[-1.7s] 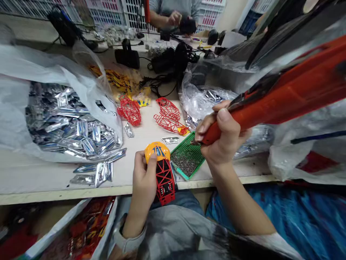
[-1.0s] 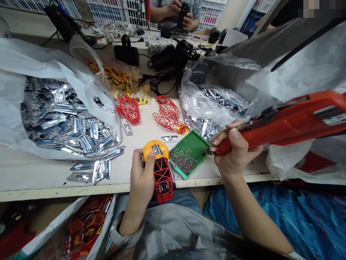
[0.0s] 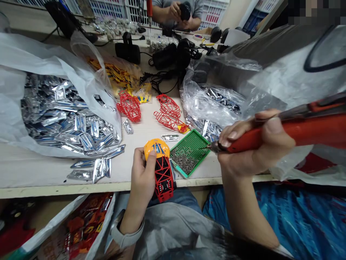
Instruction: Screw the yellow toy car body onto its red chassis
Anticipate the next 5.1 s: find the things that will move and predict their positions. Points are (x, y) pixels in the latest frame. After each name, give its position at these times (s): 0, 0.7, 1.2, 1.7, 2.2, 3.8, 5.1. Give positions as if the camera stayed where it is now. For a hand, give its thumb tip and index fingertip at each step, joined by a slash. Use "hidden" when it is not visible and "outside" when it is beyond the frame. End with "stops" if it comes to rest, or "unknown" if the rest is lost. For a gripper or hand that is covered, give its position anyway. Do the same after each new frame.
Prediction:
yellow and red toy car: (161, 169) (164, 169) (163, 170) (162, 170) (162, 171) (165, 168) (156, 145)
orange electric screwdriver: (292, 130) (236, 100) (251, 116) (289, 118) (285, 121) hidden hidden
left hand: (154, 149)/(151, 156) (154, 149)/(152, 156) (161, 156)/(152, 157) (162, 154)/(154, 157) (161, 153)/(154, 157) (162, 155)/(150, 159) (147, 101)/(142, 96)
right hand: (264, 118)/(258, 119) (201, 90)/(187, 104) (186, 117)/(186, 120) (242, 122)/(241, 121) (228, 134)/(227, 131) (171, 159)/(172, 151) unknown

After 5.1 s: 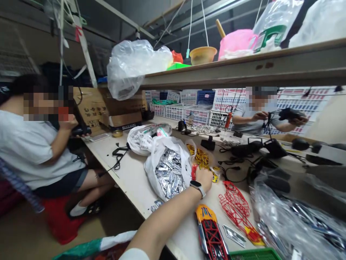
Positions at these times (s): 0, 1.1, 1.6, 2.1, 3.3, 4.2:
yellow and red toy car: (211, 233) (212, 230) (214, 239) (214, 241) (207, 244) (205, 246)
small yellow and blue roof panel: hidden (212, 225) (220, 231) (213, 233) (215, 235) (215, 236)
left hand: (215, 181)/(211, 175) (211, 236)/(212, 230) (217, 256)/(202, 215) (215, 257)/(205, 217) (213, 255)/(217, 239) (212, 254)/(216, 239)

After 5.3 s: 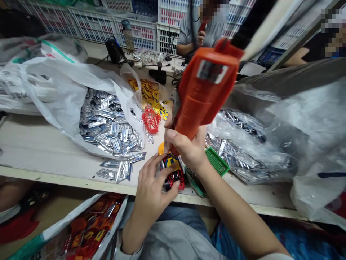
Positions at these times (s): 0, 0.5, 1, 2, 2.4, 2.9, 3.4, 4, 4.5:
orange electric screwdriver: (199, 97) (336, 128) (316, 148) (335, 152) hidden (270, 132) hidden (315, 146) (312, 152)
left hand: (174, 178)/(176, 166) (172, 178)/(176, 168) (174, 176)/(176, 166) (176, 177)/(174, 163) (176, 177)/(174, 164) (177, 177)/(175, 164) (177, 178)/(175, 166) (168, 177)/(175, 167) (174, 176)/(170, 161)
right hand: (164, 131)/(168, 125) (257, 139)/(256, 132) (258, 152)/(259, 146) (282, 152)/(283, 145) (230, 146)/(229, 138) (210, 148)/(212, 138) (181, 151)/(184, 145) (263, 148)/(262, 143) (260, 153)/(260, 146)

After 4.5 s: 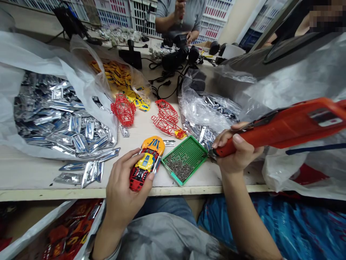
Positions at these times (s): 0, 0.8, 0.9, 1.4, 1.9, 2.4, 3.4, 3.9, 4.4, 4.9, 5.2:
orange electric screwdriver: (281, 130) (250, 130) (226, 120) (184, 111) (155, 72) (167, 107) (283, 120) (281, 126) (275, 127) (234, 131) (169, 111)
right hand: (234, 136)/(234, 129) (228, 124)/(222, 118) (195, 124)/(188, 116) (144, 132)/(147, 122) (97, 140)/(114, 131) (151, 105)/(153, 100) (235, 130)/(236, 123) (236, 135)/(236, 129) (234, 136)/(233, 128) (220, 127)/(213, 119) (145, 128)/(135, 116)

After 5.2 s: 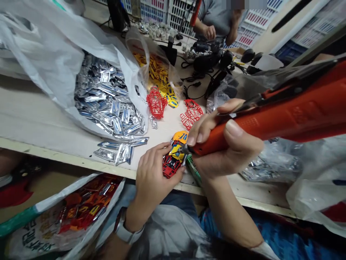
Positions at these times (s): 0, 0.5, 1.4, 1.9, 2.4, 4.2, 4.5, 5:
yellow and red toy car: (175, 154) (175, 154) (175, 157) (176, 155) (147, 186) (161, 157) stops
orange electric screwdriver: (276, 116) (249, 120) (256, 68) (278, 126) hidden hidden hidden hidden
small yellow and blue roof panel: (177, 150) (177, 151) (177, 153) (175, 152) (128, 195) hidden hidden hidden
white and green sack of orange parts: (76, 215) (76, 215) (76, 215) (76, 215) (76, 215) (46, 245) (71, 219) (32, 215)
left hand: (179, 164)/(172, 150) (180, 164)/(172, 149) (177, 164)/(170, 149) (177, 168)/(170, 148) (140, 236)/(117, 196) outside (89, 209)/(86, 211) (16, 237)/(24, 236)
right hand: (220, 125)/(223, 112) (210, 124)/(210, 114) (176, 121)/(178, 115) (266, 131)/(283, 115) (146, 198)/(146, 179) (165, 146)/(173, 153) (164, 147)/(172, 155) (168, 148)/(173, 154)

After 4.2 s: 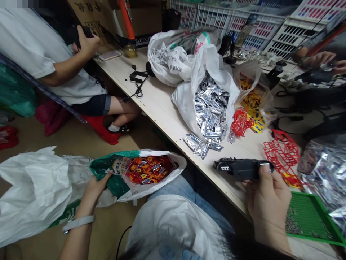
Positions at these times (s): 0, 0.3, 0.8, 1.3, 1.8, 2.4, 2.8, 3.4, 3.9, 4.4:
white and green sack of orange parts: (138, 175) (154, 169) (142, 154) (142, 163) (142, 159) (149, 171) (144, 159) (129, 166) (127, 163) (125, 160)
left hand: (112, 167)/(108, 168) (157, 171)/(152, 171) (132, 160)/(133, 162) (145, 166)/(145, 167) (133, 158)/(131, 158) (133, 160)/(132, 164) (125, 133)/(122, 135) (152, 166)/(149, 162) unknown
right hand: (260, 162)/(257, 173) (254, 162)/(252, 173) (259, 166)/(250, 174) (259, 166)/(249, 177) (259, 166)/(249, 177) (259, 169)/(250, 179) (260, 169)/(250, 182) (260, 169)/(250, 179) (260, 166)/(252, 180) (261, 167)/(250, 182)

